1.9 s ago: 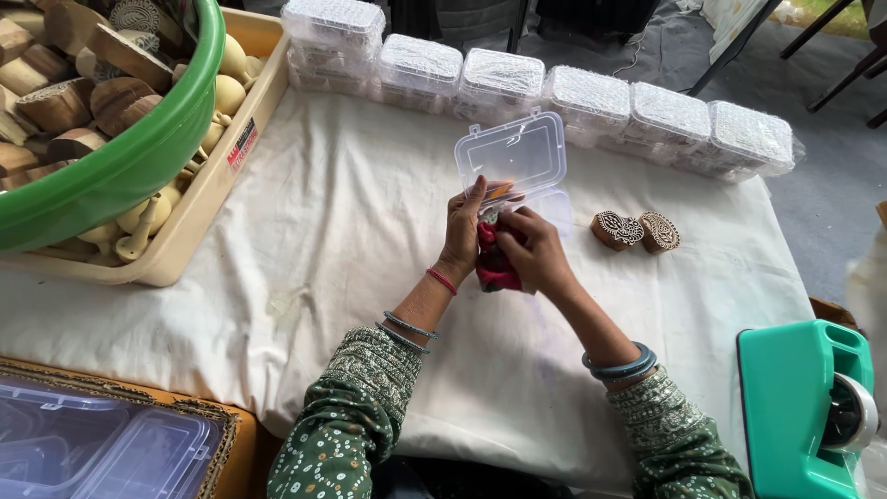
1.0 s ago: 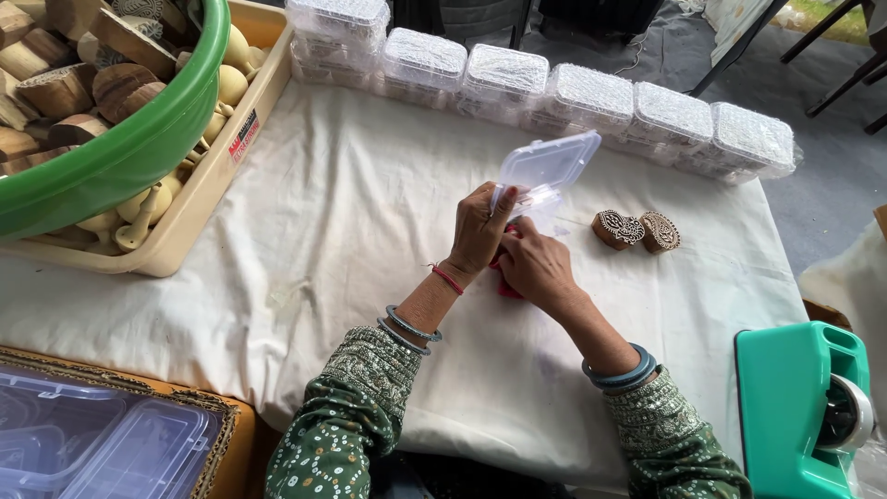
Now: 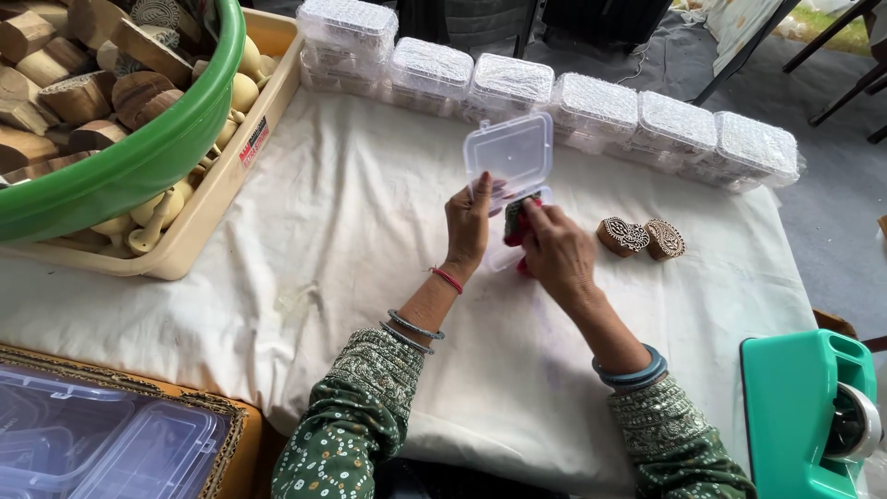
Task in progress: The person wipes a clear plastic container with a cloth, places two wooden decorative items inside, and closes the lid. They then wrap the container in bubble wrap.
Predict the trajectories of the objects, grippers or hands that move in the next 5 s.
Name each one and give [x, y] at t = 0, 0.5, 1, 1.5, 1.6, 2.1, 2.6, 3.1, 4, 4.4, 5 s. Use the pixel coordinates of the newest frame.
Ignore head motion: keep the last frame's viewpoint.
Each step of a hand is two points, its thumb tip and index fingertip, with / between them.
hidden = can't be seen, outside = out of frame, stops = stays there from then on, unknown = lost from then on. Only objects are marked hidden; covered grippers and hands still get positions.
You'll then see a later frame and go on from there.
clear plastic hinged container: [510, 183] [529, 190] [529, 187] [498, 181] [501, 178] [520, 184] [531, 194] [513, 183] [532, 184] [547, 189] [456, 159]
red and green floral cloth: [518, 230] [523, 242] [521, 261] [524, 256] [531, 231] [502, 250] [501, 269] [515, 250] [520, 242] [514, 267] [503, 286]
left hand: [482, 174]/[501, 181] [506, 184]/[516, 193] [513, 191]/[522, 193] [463, 170]/[489, 176] [465, 169]/[492, 176] [481, 175]/[508, 186] [488, 173]/[515, 186] [483, 172]/[507, 184] [504, 181]/[520, 188] [522, 194]/[534, 197] [421, 157]/[444, 156]
right hand: [524, 233]/[524, 201] [521, 228]/[535, 206] [521, 241]/[525, 243] [533, 226]/[523, 221] [541, 210]/[543, 199] [503, 236]/[503, 222] [504, 239]/[493, 220] [515, 240]/[527, 233] [526, 219]/[541, 199] [514, 239]/[522, 247] [499, 271]/[484, 256]

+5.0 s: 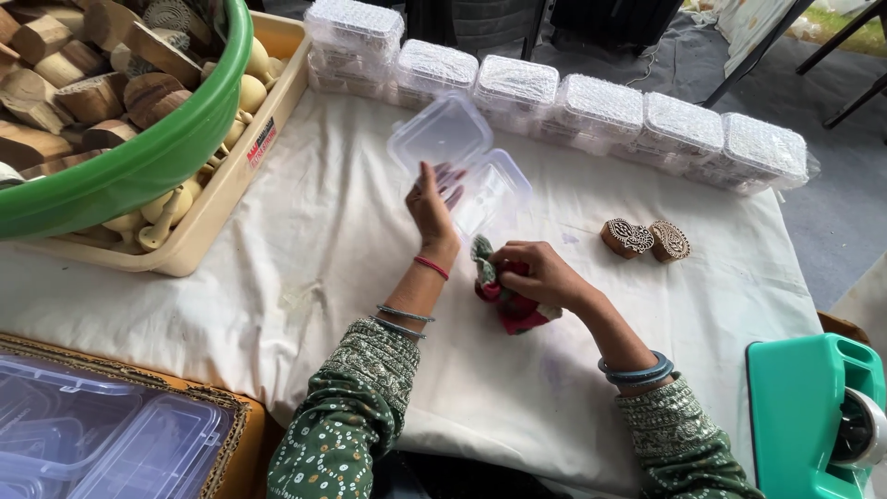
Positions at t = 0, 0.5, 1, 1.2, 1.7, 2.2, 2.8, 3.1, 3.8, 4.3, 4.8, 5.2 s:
clear plastic hinged container: [463, 164] [473, 171] [475, 172] [481, 177] [522, 207] [556, 230] [468, 181] [474, 183] [476, 175] [491, 177] [525, 182] [513, 174]
red and green floral cloth: [509, 291] [512, 256] [512, 252] [547, 235] [545, 246] [537, 270] [519, 266] [517, 246] [510, 257] [526, 232] [536, 235] [503, 264]
left hand: [427, 162]/[450, 161] [423, 169]/[447, 171] [426, 169]/[449, 175] [436, 166]/[458, 176] [494, 182]/[506, 193] [530, 199]/[539, 182] [430, 175]/[444, 169] [453, 181]/[448, 168] [442, 177]/[449, 169] [455, 179]/[465, 170] [497, 192]/[506, 178] [481, 182]/[486, 166]
right hand: [504, 276]/[490, 261] [524, 229]/[529, 216] [527, 231]/[531, 217] [564, 210]/[563, 199] [563, 213]/[547, 214] [530, 237]/[509, 235] [538, 229]/[525, 238] [518, 236]/[528, 218] [516, 248]/[516, 238] [547, 218]/[557, 188] [566, 207]/[560, 191] [517, 235]/[504, 229]

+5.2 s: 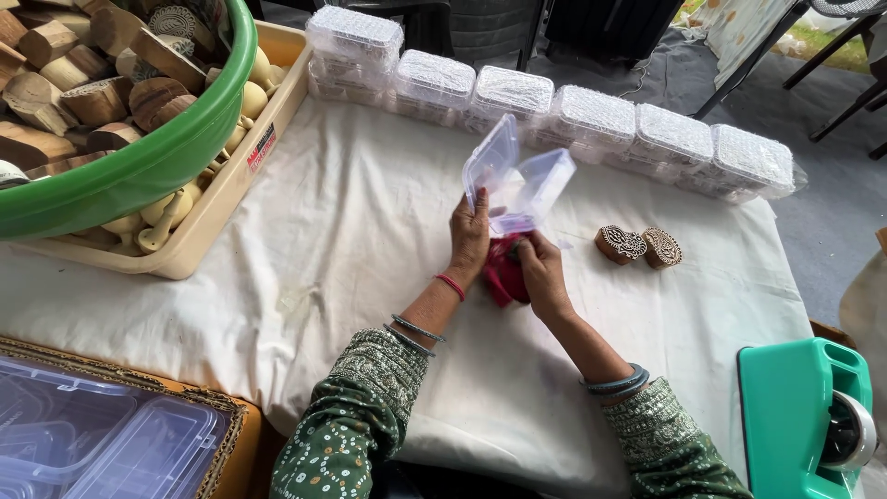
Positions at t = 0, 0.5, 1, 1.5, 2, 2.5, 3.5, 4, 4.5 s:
clear plastic hinged container: [516, 180] [507, 203] [528, 241] [528, 243] [531, 243] [531, 244] [540, 226] [540, 240] [547, 223]
red and green floral cloth: [504, 269] [551, 225] [528, 202] [536, 206] [518, 223] [554, 228] [512, 237] [558, 251] [520, 234]
left hand: [484, 188]/[488, 172] [476, 175]/[489, 175] [508, 199]/[525, 211] [504, 199]/[527, 209] [497, 191]/[516, 217] [508, 198]/[522, 213] [493, 190]/[521, 210] [509, 195]/[529, 200] [516, 198]/[532, 196]
right hand: [519, 240]/[506, 234] [565, 211]/[559, 200] [517, 227]/[526, 202] [532, 219]/[545, 196] [524, 240]/[523, 229] [550, 227]/[566, 225] [503, 246]/[502, 221] [554, 239]/[561, 228] [505, 261]/[512, 247]

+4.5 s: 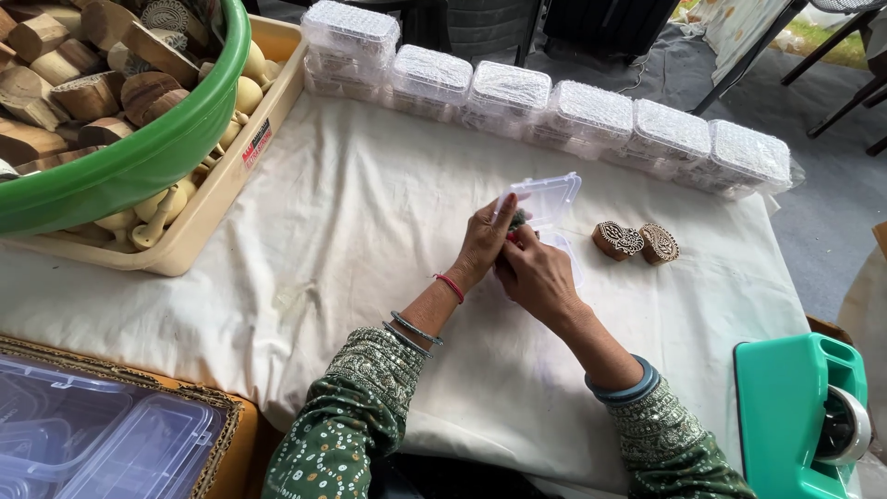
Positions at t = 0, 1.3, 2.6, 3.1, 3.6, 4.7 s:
clear plastic hinged container: [543, 222] [520, 213] [533, 196] [546, 199] [525, 198] [482, 178]
red and green floral cloth: [516, 233] [541, 248] [523, 258] [533, 284] [519, 281] [533, 255]
left hand: [512, 197]/[527, 195] [489, 189]/[522, 199] [506, 187]/[527, 191] [523, 202]/[539, 202] [493, 192]/[523, 188] [425, 168]/[456, 158]
right hand: [501, 260]/[508, 246] [533, 241]/[548, 230] [526, 238]/[535, 224] [529, 249]/[532, 254] [514, 253]/[497, 254] [546, 222]/[551, 215]

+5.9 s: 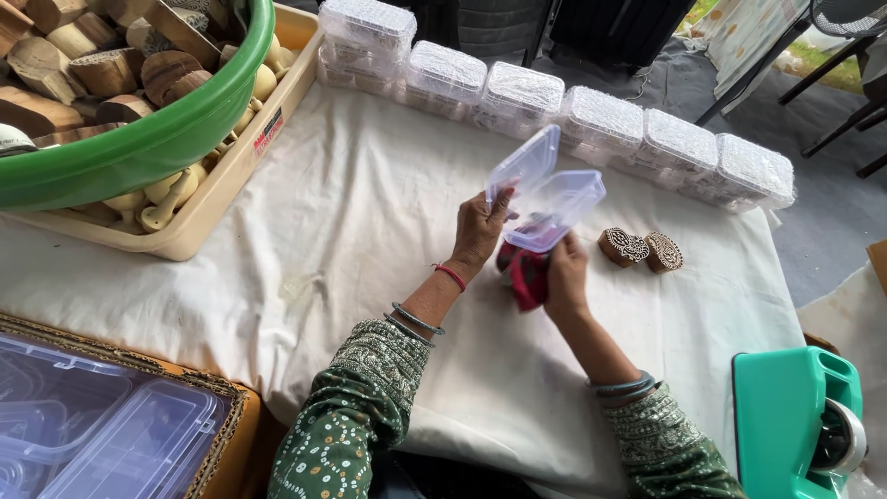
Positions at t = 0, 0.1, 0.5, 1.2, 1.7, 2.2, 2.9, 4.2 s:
clear plastic hinged container: [543, 191] [531, 186] [547, 200] [554, 193] [526, 174] [518, 200] [549, 201] [549, 201]
red and green floral cloth: [524, 273] [517, 271] [576, 244] [531, 276] [535, 282] [497, 307] stops
left hand: [514, 191]/[521, 181] [504, 184]/[511, 175] [515, 194]/[527, 189] [521, 195]/[527, 179] [497, 178]/[500, 167] [492, 173]/[500, 169] [599, 323]/[606, 256] [535, 249]/[507, 199]
right hand: [559, 230]/[549, 222] [547, 234]/[537, 225] [618, 209]/[608, 200] [555, 229]/[525, 225] [542, 244]/[528, 237] [561, 264]/[562, 247] [581, 241]/[586, 240] [625, 262]/[645, 225]

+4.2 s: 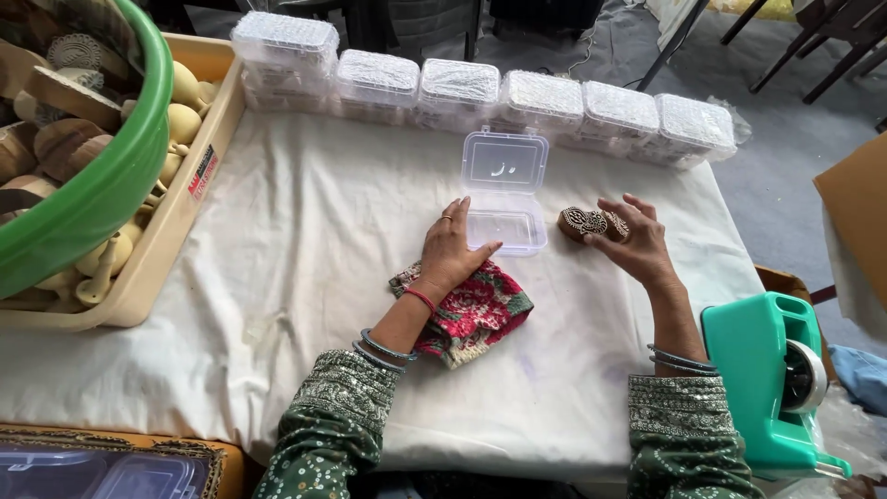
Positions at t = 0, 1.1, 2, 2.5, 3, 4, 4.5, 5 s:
carved wooden paisley block: [581, 223] [517, 217] [485, 223] [479, 218] stops
carved wooden oval block: [614, 226] [614, 226] [614, 226] [614, 226] [612, 224] [548, 211] [518, 219] [518, 218]
left hand: [499, 243]/[464, 197] [503, 253]/[460, 193] [502, 254]/[461, 195] [503, 252]/[466, 197] [500, 252]/[464, 199] [500, 251]/[464, 198] [499, 244]/[465, 210] [479, 234]/[468, 211]
right hand: [589, 242]/[602, 202] [523, 240]/[518, 186] [490, 239]/[511, 211] [496, 229]/[485, 207] [612, 213]/[620, 192] [542, 224]/[563, 191] [498, 230]/[530, 210] [511, 241]/[524, 214]

